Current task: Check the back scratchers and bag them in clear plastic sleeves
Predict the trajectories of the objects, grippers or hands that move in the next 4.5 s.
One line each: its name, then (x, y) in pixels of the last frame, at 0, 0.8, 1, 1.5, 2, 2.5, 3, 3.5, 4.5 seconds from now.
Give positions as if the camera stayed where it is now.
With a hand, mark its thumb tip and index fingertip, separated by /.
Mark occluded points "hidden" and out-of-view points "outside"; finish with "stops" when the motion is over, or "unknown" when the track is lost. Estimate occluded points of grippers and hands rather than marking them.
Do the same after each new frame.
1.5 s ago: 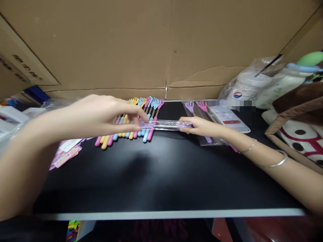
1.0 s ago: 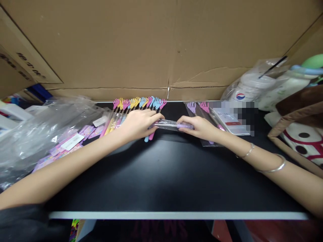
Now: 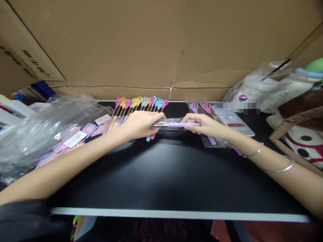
purple back scratcher: (164, 124) (157, 120) (152, 122) (150, 122) (152, 117) (181, 115) (172, 124) (182, 119) (177, 123)
clear plastic sleeve: (150, 122) (151, 119) (151, 120) (151, 121) (153, 114) (180, 119) (170, 126) (179, 119) (175, 120)
left hand: (155, 125)/(161, 121) (155, 122)/(158, 116) (156, 123)/(159, 118) (159, 124)/(161, 118) (164, 118)/(163, 109) (180, 111)/(176, 108) (178, 127)/(173, 128) (183, 128)/(181, 130) (172, 138)/(174, 133)
right hand: (183, 127)/(183, 126) (190, 116)/(181, 116) (187, 121)/(179, 120) (182, 123)/(176, 120) (185, 117)/(181, 113) (190, 129)/(189, 125) (185, 149)/(183, 149) (183, 151)/(184, 154) (180, 147)/(182, 146)

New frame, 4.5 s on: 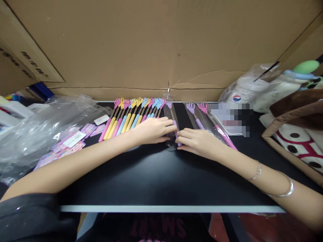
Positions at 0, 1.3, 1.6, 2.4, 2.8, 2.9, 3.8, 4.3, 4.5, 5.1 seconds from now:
right hand: (178, 145)/(179, 144) (178, 137)/(181, 139) (177, 132)/(179, 135) (177, 130)/(179, 132) (177, 132)/(179, 133) (177, 132)/(179, 133) (179, 133)/(175, 133) (180, 134)/(174, 132) (180, 134)/(174, 133) (180, 134)/(177, 133)

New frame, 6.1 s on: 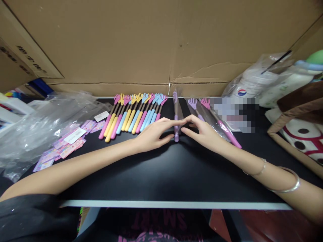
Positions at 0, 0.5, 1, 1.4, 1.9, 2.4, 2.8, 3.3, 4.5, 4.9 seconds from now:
purple back scratcher: (176, 116) (174, 121) (175, 122) (174, 122) (173, 123) (173, 122) (173, 121) (172, 121) (173, 122) (176, 123)
clear plastic sleeve: (177, 113) (178, 116) (178, 118) (177, 119) (177, 119) (176, 118) (176, 118) (176, 117) (177, 117) (179, 118)
left hand: (172, 135)/(187, 122) (179, 150)/(188, 135) (177, 148)/(183, 142) (176, 148)/(183, 143) (177, 151)/(184, 137) (176, 148)/(176, 136) (176, 148)/(176, 136) (176, 147)/(176, 136) (176, 147)/(177, 136) (176, 149)/(182, 137)
right hand: (181, 128)/(182, 126) (183, 127)/(185, 120) (182, 130)/(181, 122) (184, 130)/(179, 127) (181, 133)/(179, 130) (180, 136)/(178, 129) (180, 136)/(177, 128) (180, 135)/(176, 129) (180, 135)/(177, 127) (181, 129)/(179, 121)

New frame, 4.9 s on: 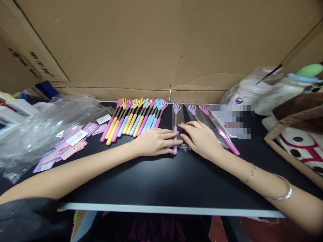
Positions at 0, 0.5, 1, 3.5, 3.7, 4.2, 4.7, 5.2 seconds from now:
purple back scratcher: (176, 128) (179, 129) stops
clear plastic sleeve: (179, 123) (182, 124) (186, 125) (184, 125) stops
sleeved pink back scratcher: (219, 128) (219, 128) (219, 128) hidden (213, 128) (210, 128) stops
smartphone: (230, 123) (230, 123) (230, 123) hidden (222, 117) (216, 115) (218, 116) (222, 119)
left hand: (175, 153)/(181, 142) (174, 151)/(184, 141) (172, 145)/(179, 140) (171, 144)/(181, 138) (171, 143)/(181, 137) (170, 143)/(181, 136) (169, 147)/(186, 144) (170, 144)/(183, 139)

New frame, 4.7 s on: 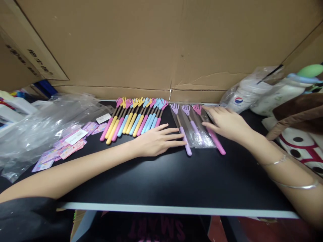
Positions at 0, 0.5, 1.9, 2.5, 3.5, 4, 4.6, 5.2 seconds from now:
sleeved pink back scratcher: (209, 128) (209, 128) (208, 122) (209, 126) stops
bunch of colorful back scratchers: (134, 118) (134, 118) (136, 118) (128, 118) (124, 118) stops
clear plastic sleeve: hidden hidden hidden hidden hidden (52, 124) (56, 108) (175, 126)
left hand: (169, 146)/(186, 143) (170, 143)/(183, 138) (160, 129)/(163, 120) (152, 128)/(156, 120) unknown
right hand: (202, 122)/(203, 107) (186, 133)/(182, 122) (188, 127)/(185, 126) (190, 127)/(192, 129) (175, 161)/(178, 161) (173, 160)/(175, 163) (174, 156)/(171, 158) (178, 145)/(172, 143)

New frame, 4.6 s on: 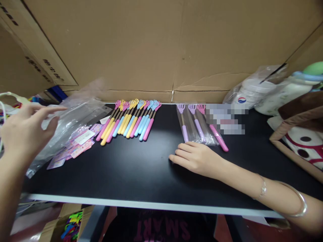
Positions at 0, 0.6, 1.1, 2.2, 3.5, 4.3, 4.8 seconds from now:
clear plastic sleeve: (68, 111) (177, 126) (177, 120) (162, 115) (162, 137) (156, 137) (159, 138)
left hand: (62, 117)/(66, 103) (163, 131)/(172, 127) (167, 127)/(172, 117) (163, 115)/(160, 115) (173, 156)/(178, 134) (172, 146)/(170, 132) (172, 146)/(170, 135)
right hand: (177, 156)/(174, 158) (181, 145)/(175, 143) (181, 143)/(172, 131) (186, 134)/(186, 124) (183, 144)/(181, 147) (185, 136)/(179, 135) (188, 133)/(182, 133)

